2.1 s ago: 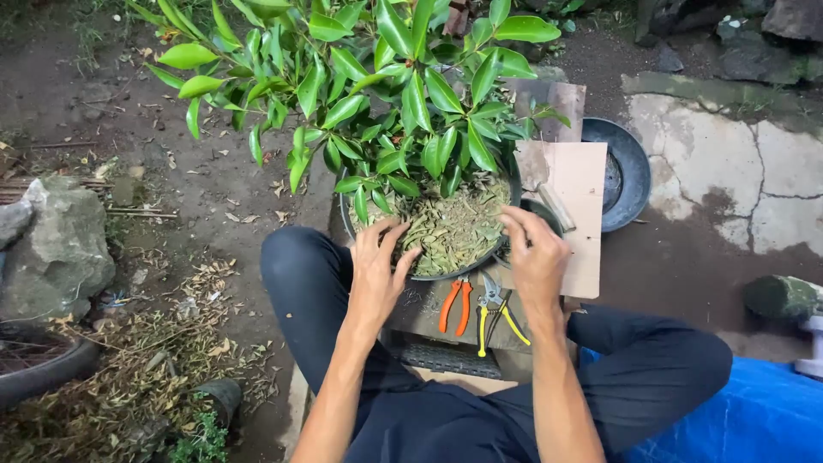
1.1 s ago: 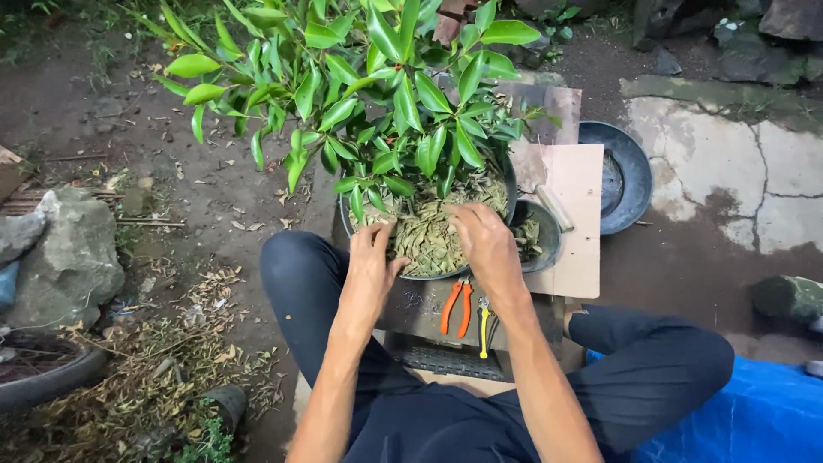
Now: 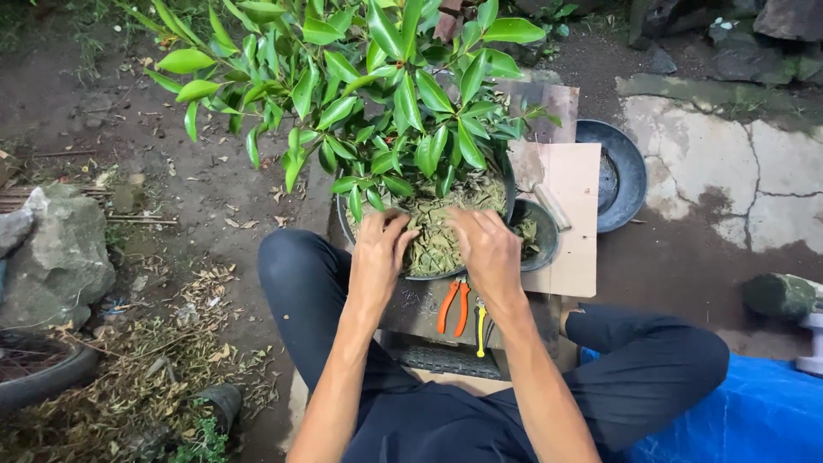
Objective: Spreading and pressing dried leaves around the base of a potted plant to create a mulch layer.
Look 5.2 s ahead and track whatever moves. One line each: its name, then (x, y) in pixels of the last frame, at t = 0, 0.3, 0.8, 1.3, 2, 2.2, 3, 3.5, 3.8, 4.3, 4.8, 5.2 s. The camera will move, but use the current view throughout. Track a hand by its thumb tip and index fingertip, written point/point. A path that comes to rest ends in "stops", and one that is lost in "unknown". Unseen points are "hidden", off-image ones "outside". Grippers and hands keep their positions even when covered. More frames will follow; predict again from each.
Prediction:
left hand: (417, 231)/(413, 218) (429, 243)/(422, 214) (414, 251)/(403, 223) (412, 259)/(402, 219) (417, 242)/(407, 210) (407, 248)/(393, 214) (414, 248)/(402, 215) (415, 242)/(410, 200) (412, 236)/(414, 222) (421, 246)/(417, 212) (412, 242)/(409, 212) (411, 245)/(403, 214)
right hand: (448, 223)/(447, 211) (447, 230)/(439, 222) (470, 218)/(464, 211) (506, 224)/(505, 210) (421, 237)/(427, 212) (450, 216)/(451, 202) (433, 235)/(446, 203) (425, 230)/(431, 196) (425, 239)/(425, 223) (435, 237)/(436, 218) (426, 230)/(426, 218) (449, 227)/(449, 221)

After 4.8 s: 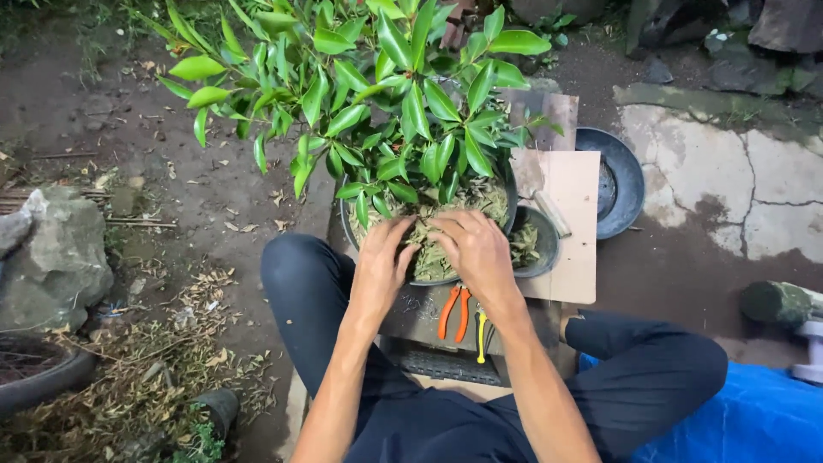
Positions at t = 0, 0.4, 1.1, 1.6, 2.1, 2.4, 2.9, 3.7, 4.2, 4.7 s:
dried leaf mulch: (428, 239) (435, 236) (444, 234) (430, 238) (429, 237) (424, 236) (423, 236) (424, 243) (425, 248) (444, 239)
left hand: (416, 246)/(413, 217) (416, 249)/(407, 219) (398, 236)/(394, 213) (410, 245)/(409, 219) (410, 237)/(396, 210) (416, 250)/(410, 216) (408, 266)/(393, 226) (402, 223)/(408, 212) (398, 217)/(400, 206) (403, 219)/(405, 214)
right hand: (431, 234)/(431, 223) (453, 232)/(453, 226) (505, 219)/(508, 196) (442, 226)/(438, 216) (446, 215)/(457, 206) (425, 242)/(429, 210) (437, 223)/(450, 200) (433, 221)/(429, 213) (443, 224)/(441, 217) (503, 233)/(502, 227)

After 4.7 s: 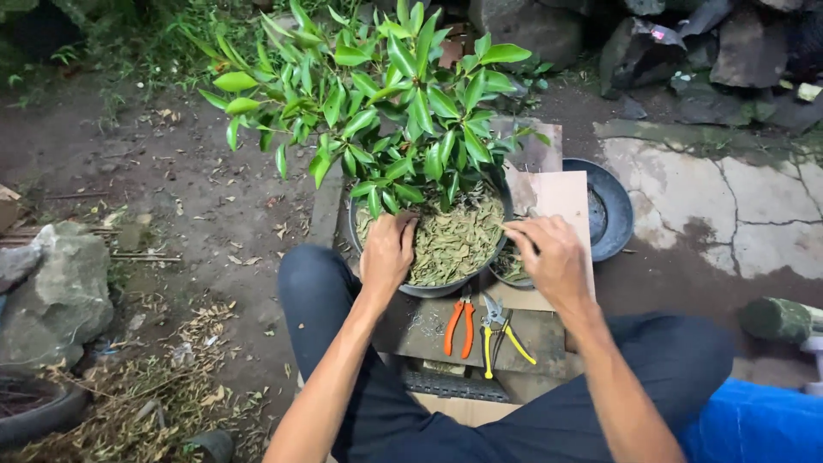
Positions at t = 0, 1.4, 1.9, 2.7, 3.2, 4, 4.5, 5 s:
dried leaf mulch: (451, 242) (436, 250) (438, 239) (453, 241) (457, 240) (452, 242) (463, 240) (469, 237)
left hand: (413, 223)/(415, 219) (432, 233)/(435, 231) (429, 260)/(424, 213) (436, 240)/(429, 215) (444, 238)/(441, 201) (441, 247)/(436, 235) (443, 246)/(436, 225) (447, 244)/(436, 220)
right hand: (507, 233)/(505, 228) (450, 266)/(445, 236) (439, 260)/(439, 238) (469, 229)/(464, 216) (474, 226)/(470, 219) (457, 235)/(456, 222) (484, 219)/(476, 216) (523, 213)/(511, 208)

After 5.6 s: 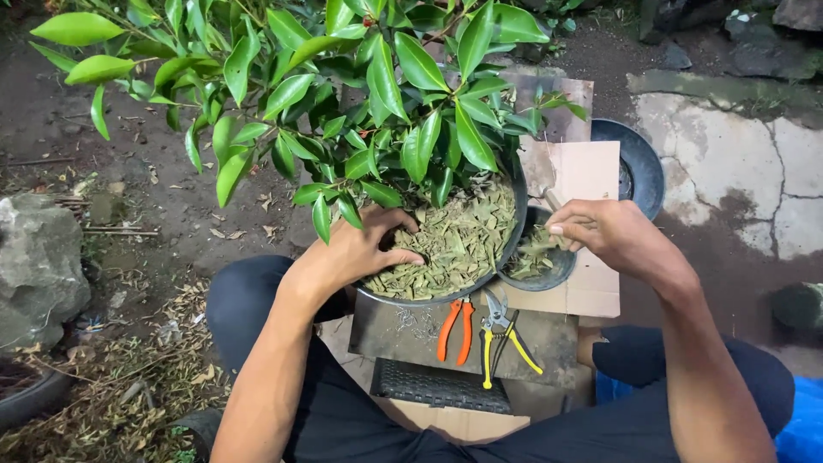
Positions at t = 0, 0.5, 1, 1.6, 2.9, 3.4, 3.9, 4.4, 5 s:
dried leaf mulch: (455, 246) (455, 246) (452, 246) (442, 252) (429, 248) (412, 251) (422, 249) stops
left hand: (421, 260)/(406, 225) (418, 258)/(411, 223) (419, 258)/(407, 224) (409, 248)/(403, 221) (398, 288)/(382, 210) (390, 253)/(352, 210) (408, 257)/(383, 219) (411, 270)/(403, 213) (404, 273)/(392, 209)
right hand: (557, 230)/(554, 231) (556, 237)/(548, 239) (557, 243)/(551, 242) (475, 251)/(474, 209) (459, 268)/(455, 207) (432, 249)/(420, 220) (436, 240)/(442, 205) (431, 251)/(431, 212) (432, 267)/(434, 218)

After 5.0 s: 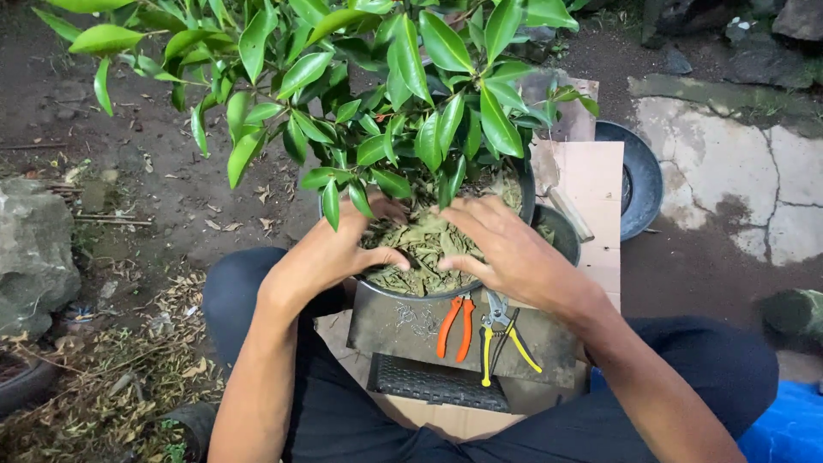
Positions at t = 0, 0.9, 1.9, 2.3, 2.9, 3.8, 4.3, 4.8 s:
dried leaf mulch: (426, 244) (429, 245) (425, 232) (424, 231) (425, 248) (431, 246) (440, 244) (450, 239)
left hand: (410, 267)/(399, 201) (391, 292)/(383, 204) (381, 286)/(382, 203) (397, 286)/(393, 200) (387, 258)/(391, 207) (412, 253)/(413, 204) (408, 250)/(409, 225) (404, 251)/(402, 206)
right hand: (439, 261)/(442, 211) (464, 270)/(465, 203) (416, 281)/(407, 265) (409, 274)/(407, 248) (438, 234)/(447, 205) (447, 232)/(446, 213) (473, 222)/(462, 215) (585, 220)/(590, 214)

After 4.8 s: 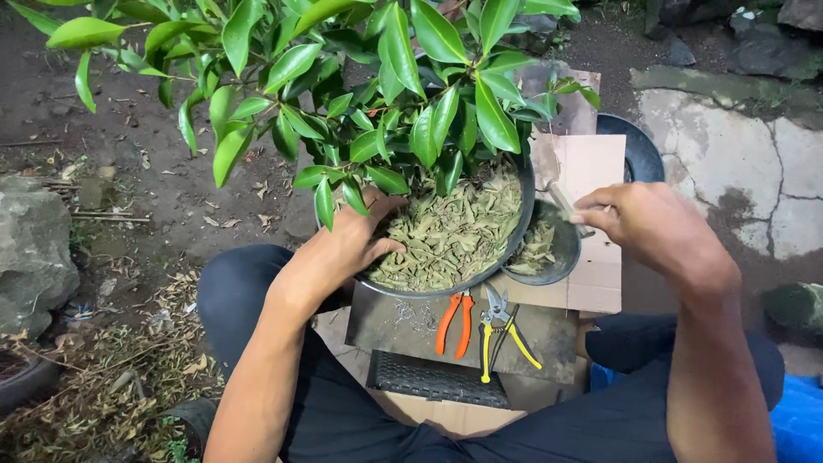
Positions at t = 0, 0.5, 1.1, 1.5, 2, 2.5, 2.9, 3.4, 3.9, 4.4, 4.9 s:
dried leaf mulch: (446, 237) (433, 242) (425, 244) (438, 244) (427, 241) (431, 240) (446, 240) (454, 234) (441, 238) (428, 236) (426, 235)
left hand: (400, 250)/(398, 204) (418, 256)/(420, 206) (414, 261)/(406, 212) (412, 271)/(409, 202) (412, 256)/(410, 213) (412, 250)/(414, 210) (410, 250)/(411, 216) (412, 256)/(409, 210) (398, 245)/(410, 196) (407, 242)/(413, 202) (410, 262)/(414, 195)
right hand: (583, 215)/(588, 209) (449, 242)/(442, 208) (429, 264)/(418, 221) (461, 232)/(468, 207) (441, 250)/(432, 235) (443, 237)/(438, 227) (473, 217)/(459, 208) (561, 215)/(564, 188) (472, 217)/(477, 200) (443, 239)/(438, 217) (438, 242)/(434, 217)

